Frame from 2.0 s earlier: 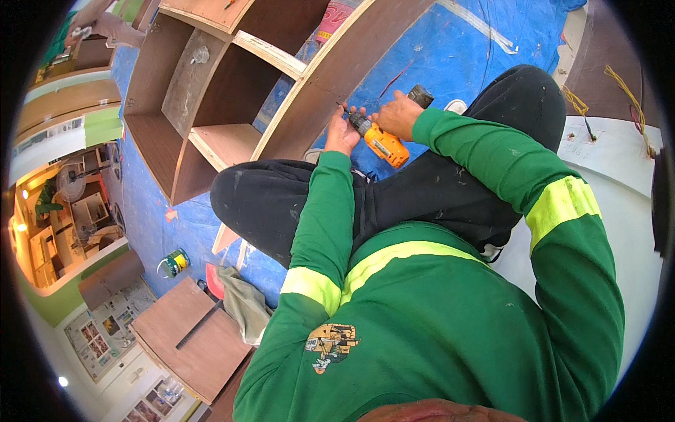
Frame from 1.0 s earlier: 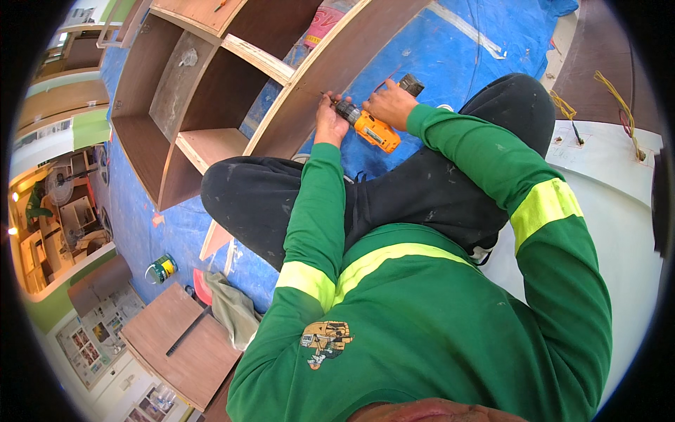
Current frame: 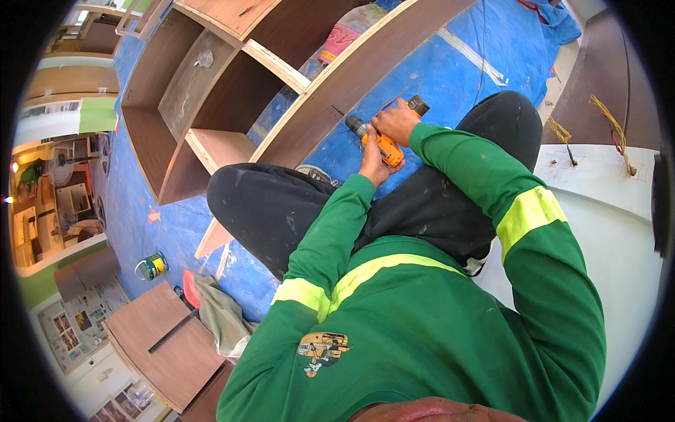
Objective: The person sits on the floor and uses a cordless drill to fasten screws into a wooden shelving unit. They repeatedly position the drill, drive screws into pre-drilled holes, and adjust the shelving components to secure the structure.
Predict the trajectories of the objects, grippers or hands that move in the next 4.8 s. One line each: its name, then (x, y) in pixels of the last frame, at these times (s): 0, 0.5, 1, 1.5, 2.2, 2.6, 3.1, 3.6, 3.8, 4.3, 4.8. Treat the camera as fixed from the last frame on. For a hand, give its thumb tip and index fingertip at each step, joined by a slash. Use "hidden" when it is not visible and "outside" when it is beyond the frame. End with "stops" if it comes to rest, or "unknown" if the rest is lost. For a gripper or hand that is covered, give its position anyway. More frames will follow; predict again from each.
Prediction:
orange cordless drill: (384, 145) (383, 145) (383, 144) (382, 145) (379, 143) (377, 142) (378, 141) (408, 142) (405, 149) (370, 182) (366, 174)
left hand: (366, 124)/(392, 135) (364, 124)/(390, 134) (363, 124)/(391, 135) (362, 123)/(389, 133) (359, 122)/(387, 131) (358, 120)/(385, 129) (357, 120)/(388, 126) (364, 100)/(361, 97) (311, 58)/(312, 56) outside outside
right hand: (387, 131)/(381, 123) (384, 130)/(380, 125) (385, 129)/(380, 124) (383, 128)/(379, 123) (379, 127)/(377, 124) (380, 128)/(375, 123) (376, 124)/(375, 119) (427, 135)/(423, 129) (424, 138)/(419, 133) (380, 167)/(381, 167) (380, 165)/(380, 153)

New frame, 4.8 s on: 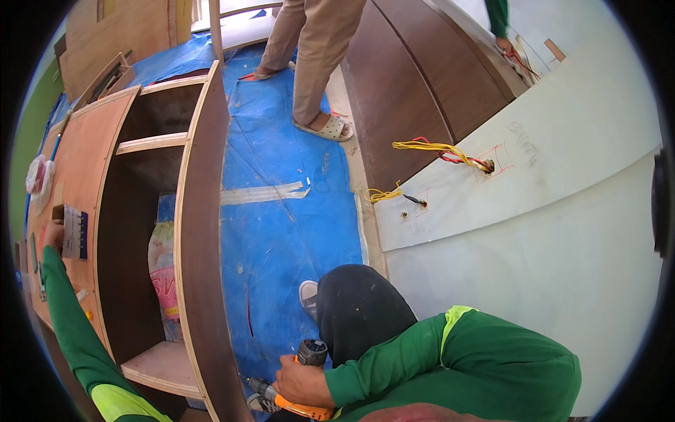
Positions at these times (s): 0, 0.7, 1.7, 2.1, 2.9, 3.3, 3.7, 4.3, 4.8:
orange cordless drill: (299, 403) (295, 406) (299, 394) (311, 388) (313, 390) (319, 379) stops
small dark screw: hidden hidden hidden hidden outside (222, 414) (239, 393) hidden hidden
left hand: (65, 218)/(68, 219) (64, 227)/(65, 223) (116, 404)/(114, 399) outside outside (226, 413)/(218, 408) (241, 394)/(240, 391) (249, 394)/(249, 389) (246, 391)/(244, 388)
right hand: (300, 387)/(289, 380) (291, 389)/(288, 384) (296, 378)/(292, 373) (316, 373)/(302, 371) (315, 378)/(313, 374) (319, 365)/(314, 359) (323, 363)/(313, 356) (320, 363)/(312, 356) (316, 362)/(314, 357)

